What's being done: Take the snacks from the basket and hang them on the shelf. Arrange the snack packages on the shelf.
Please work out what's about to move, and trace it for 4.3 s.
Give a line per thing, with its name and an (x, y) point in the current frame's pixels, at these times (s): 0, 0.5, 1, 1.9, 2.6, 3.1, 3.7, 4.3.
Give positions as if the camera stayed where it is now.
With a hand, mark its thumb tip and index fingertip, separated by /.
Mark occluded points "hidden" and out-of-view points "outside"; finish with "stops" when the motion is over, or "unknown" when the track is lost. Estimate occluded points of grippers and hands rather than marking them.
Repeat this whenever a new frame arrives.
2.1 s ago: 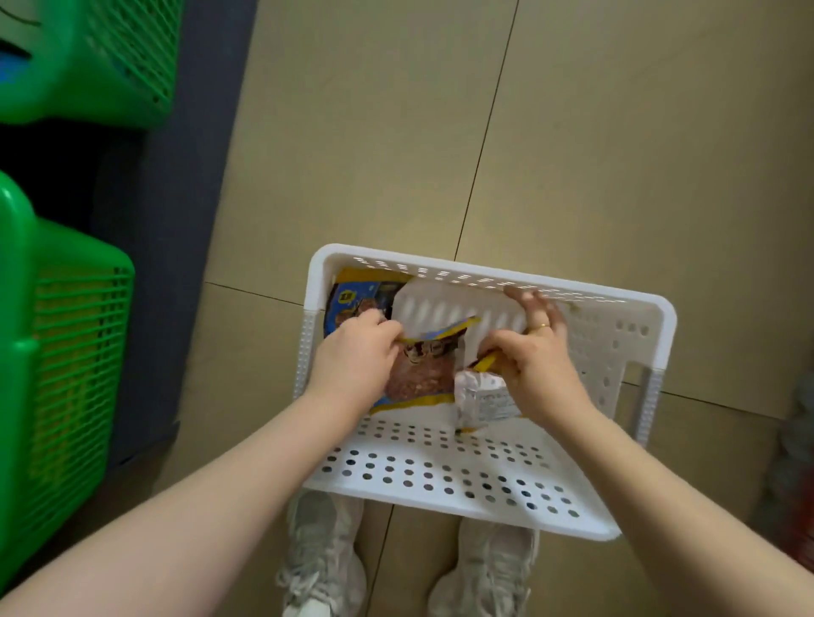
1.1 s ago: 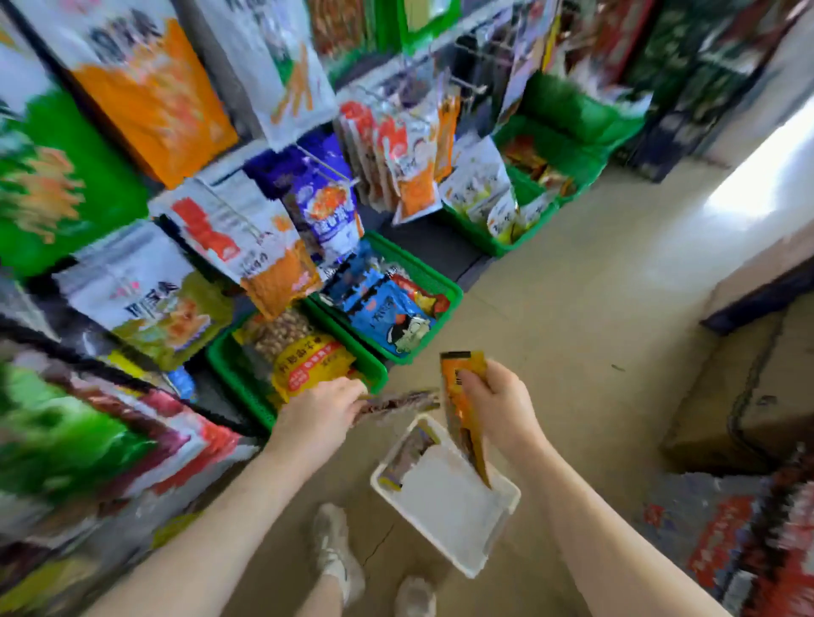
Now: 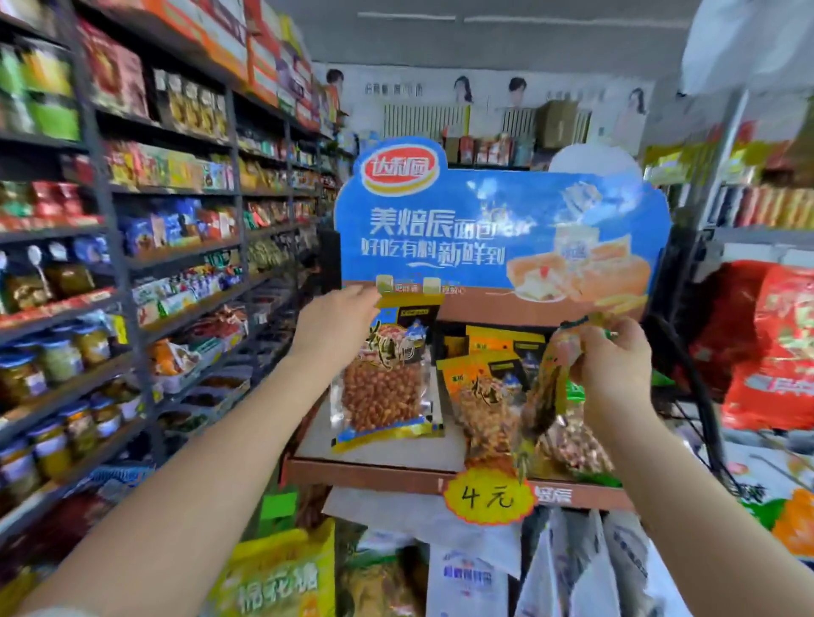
blue peanut bag: (385, 373) (387, 446) (400, 418) hidden hidden hidden hidden (366, 381)
orange peanut bag: (555, 379) (484, 397) (474, 389) hidden hidden hidden hidden (487, 388)
blue peanut bag: outside outside outside outside outside outside outside (752, 594)
left hand: (370, 306)/(370, 300) (384, 364)/(386, 359) (427, 426)/(415, 434) outside outside outside outside outside
right hand: (587, 330)/(586, 314) (478, 329)/(477, 342) (496, 386)/(501, 382) outside outside outside outside (740, 615)/outside

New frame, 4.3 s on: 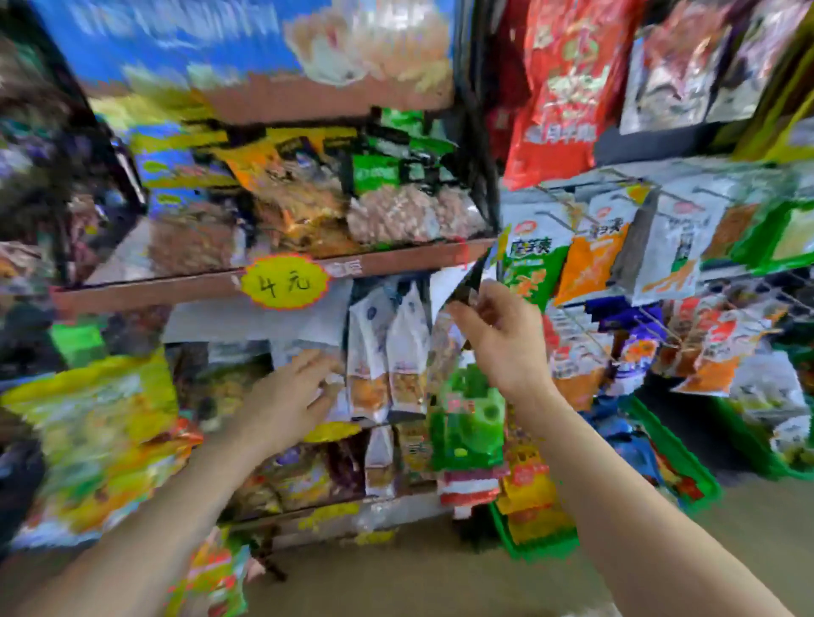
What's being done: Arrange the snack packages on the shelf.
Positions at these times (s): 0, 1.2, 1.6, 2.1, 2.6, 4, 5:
blue peanut bag: (464, 290) (237, 232) (216, 219) (236, 226) (233, 232) (208, 249) (189, 231)
blue peanut bag: (184, 168) (184, 168) (184, 168) (166, 130) (156, 137) (156, 154) (134, 130)
blue peanut bag: (178, 137) (178, 137) (178, 137) (178, 137) (178, 137) (178, 137) (149, 109)
left hand: (343, 385)/(348, 374) (200, 267)/(187, 233) (174, 256)/(158, 223) (192, 245)/(146, 207) (201, 248)/(151, 199) (177, 243)/(135, 200) (154, 224)/(98, 170)
right hand: (452, 305)/(481, 325) (198, 262)/(202, 227) (203, 246)/(184, 206) (205, 121)/(201, 119) (182, 146)/(191, 140) (174, 182)/(195, 174) (158, 96)/(165, 108)

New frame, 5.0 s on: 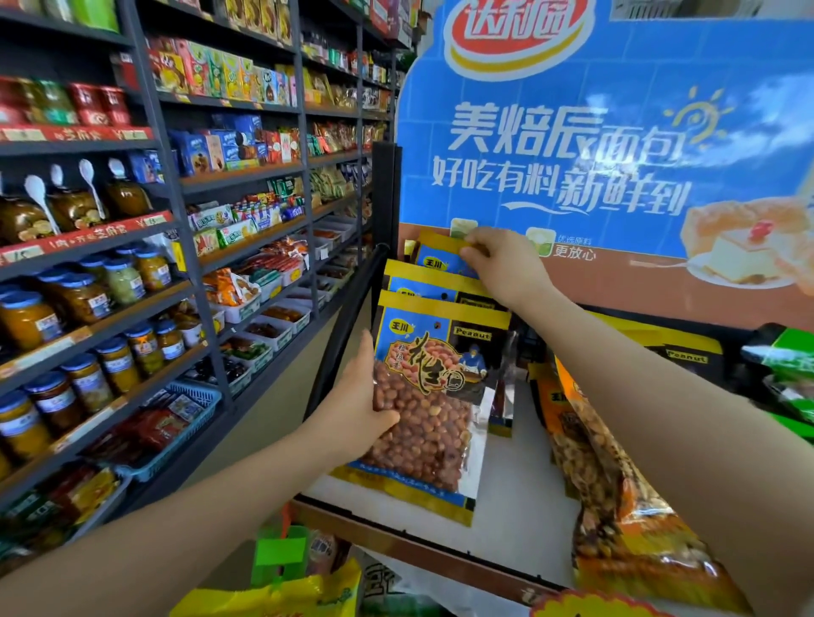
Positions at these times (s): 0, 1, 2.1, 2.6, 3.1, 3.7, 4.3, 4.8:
orange peanut bag: (623, 464) (623, 464) (623, 464) (623, 464) (623, 464) (768, 461) (746, 482) (707, 492)
blue peanut bag: (426, 401) (442, 414) (441, 411) (445, 372) (434, 383) (439, 395) stops
blue peanut bag: (439, 290) (439, 290) (435, 296) (446, 270) (464, 288) stops
blue peanut bag: (445, 257) (437, 278) (462, 260) stops
orange peanut bag: (591, 490) (591, 490) (591, 490) (591, 490) (591, 490) (591, 490) (590, 440) (584, 360)
orange peanut bag: (668, 350) (668, 350) (668, 350) (668, 350) (668, 350) (772, 382) (663, 334) (607, 340)
left hand: (404, 403)/(370, 319) (454, 456)/(391, 347) (443, 474)/(430, 357) (452, 442)/(449, 338) (515, 468)/(514, 378) (570, 404)/(562, 382) (675, 513)/(559, 381) (634, 516)/(564, 388)
right hand: (464, 248)/(463, 260) (470, 283)/(473, 267) (453, 320)/(453, 313) (473, 285)/(471, 272) (647, 314)/(623, 311) (680, 345)/(686, 350) (623, 352)/(617, 337) (606, 332)/(603, 331)

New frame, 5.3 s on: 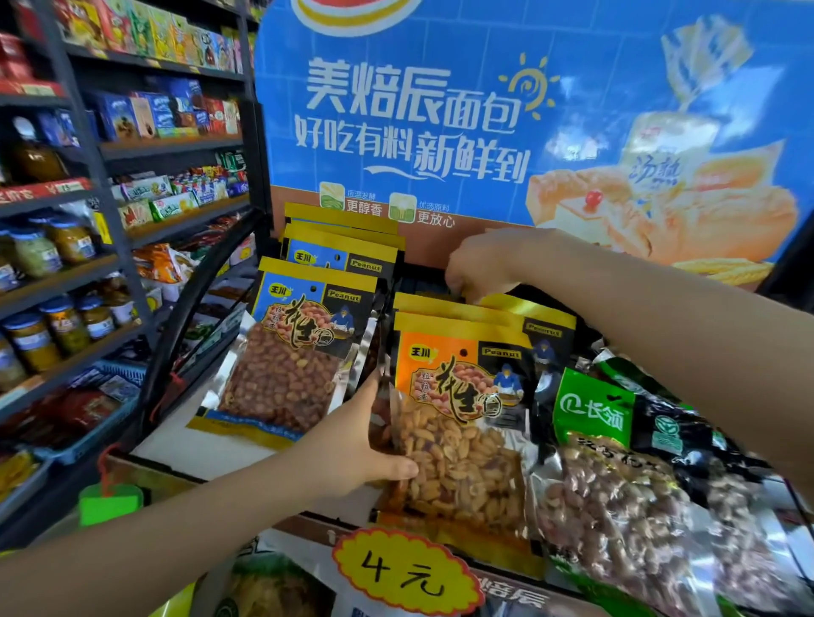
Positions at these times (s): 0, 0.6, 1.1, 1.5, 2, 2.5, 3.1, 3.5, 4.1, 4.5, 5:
orange peanut bag: (460, 435) (463, 441) (467, 436) (462, 438) (447, 432) (448, 436) (456, 424) (462, 415) (463, 366) (467, 367) (473, 382)
orange peanut bag: (455, 309) (456, 309) (456, 316) (449, 309) (453, 309) (452, 309) (472, 296) (460, 289) (480, 257) (477, 259) (500, 274)
orange peanut bag: (534, 331) (532, 321) (513, 323) (517, 320) (438, 294) (459, 288) (488, 281) (552, 320) (530, 246) (470, 218) (532, 222)
left hand: (424, 459)/(383, 356) (439, 473)/(389, 366) (442, 473)/(393, 371) (452, 473)/(425, 386) (434, 475)/(404, 376) (431, 463)/(388, 369) (437, 448)/(403, 346) (439, 435)/(404, 340) (454, 399)/(407, 315) (456, 405)/(420, 322) (475, 387)/(415, 328)
right hand: (465, 299)/(454, 294) (434, 292)/(454, 302) (437, 296)/(421, 301) (471, 327)/(484, 318) (449, 290)/(434, 293) (406, 287)/(406, 287) (464, 279)/(440, 269) (476, 305)/(501, 313) (481, 217)/(482, 226) (458, 207)/(492, 222) (514, 199)/(536, 206)

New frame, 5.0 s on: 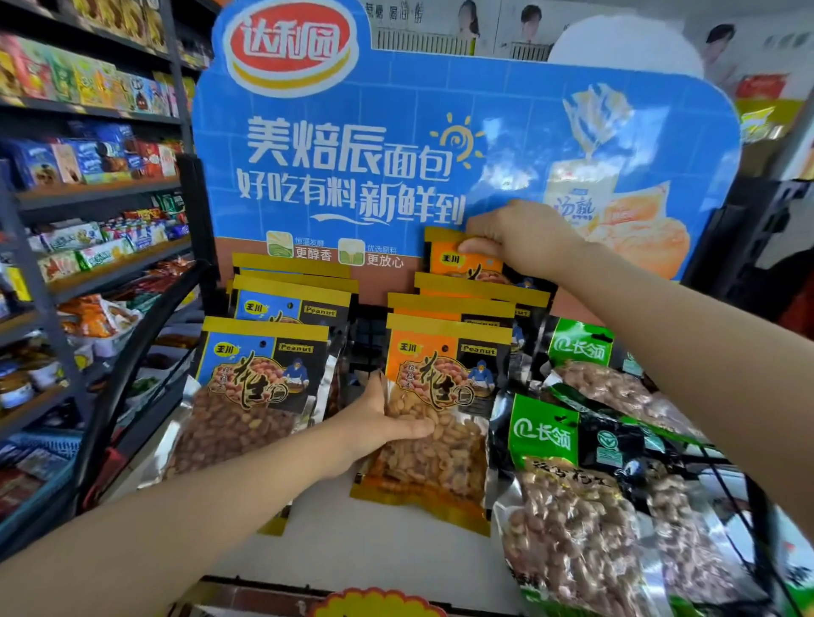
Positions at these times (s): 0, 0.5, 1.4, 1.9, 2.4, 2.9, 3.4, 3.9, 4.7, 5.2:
orange peanut bag: (435, 417) (407, 403) (424, 424) (415, 400) (404, 408) stops
orange peanut bag: (450, 308) (418, 290) (397, 312) (415, 296) (419, 306) stops
orange peanut bag: (473, 261) (459, 280) (411, 274) (414, 269) stops
green and black peanut bag: (579, 509) (579, 509) (579, 509) (579, 509) (579, 509) (612, 506) (612, 591) (511, 492) (501, 417) (496, 384)
green and black peanut bag: (617, 401) (617, 401) hidden hidden (605, 410) (738, 462) (682, 503) (600, 496) (618, 554) (583, 522)
green and black peanut bag: (687, 528) (687, 528) (687, 528) (687, 528) (687, 528) (687, 528) (687, 528) (687, 528) (687, 528) (653, 508)
left hand: (438, 422)/(374, 368) (407, 412)/(355, 340) (430, 520)/(392, 374) (416, 477)/(389, 357) (544, 489)/(507, 426) (601, 509)/(517, 399) (629, 551)/(543, 484) (507, 515)/(472, 397) (572, 524)/(468, 375) (538, 498)/(453, 374)
right hand: (456, 240)/(476, 244) (435, 283)/(438, 280) (426, 309)/(417, 286) (456, 273)/(459, 280) (615, 453)/(600, 396) (677, 440)/(659, 437) (622, 408)/(591, 374) (574, 356)/(561, 375) (511, 391)/(562, 408) (604, 400)/(583, 394)

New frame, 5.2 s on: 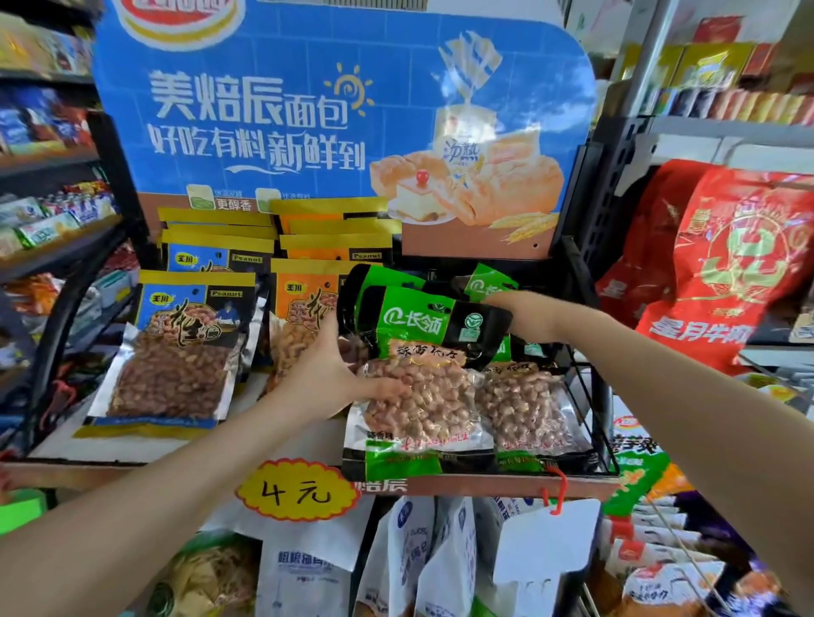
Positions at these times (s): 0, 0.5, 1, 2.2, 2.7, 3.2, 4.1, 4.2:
green and black peanut bag: (382, 299) (393, 297) (386, 302) (448, 317) (451, 317) (448, 329) (477, 310) (478, 307)
green and black peanut bag: (422, 382) (426, 381) (424, 385) (491, 381) (493, 376) (509, 393) stops
green and black peanut bag: (524, 394) (517, 332) (512, 337) (472, 254) (468, 251) (468, 251) (461, 245) (461, 244)
left hand: (413, 382)/(357, 299) (411, 380)/(348, 290) (405, 379)/(361, 301) (464, 362)/(406, 303) (463, 354)/(407, 294) (482, 426)/(410, 332) (461, 302)/(446, 281) (453, 288)/(448, 280)
right hand: (491, 316)/(481, 315) (496, 270)/(505, 269) (500, 287)/(513, 263) (447, 260)/(441, 220) (515, 318)/(510, 282) (478, 321)/(467, 291) (473, 254)/(472, 257) (476, 245)/(493, 265)

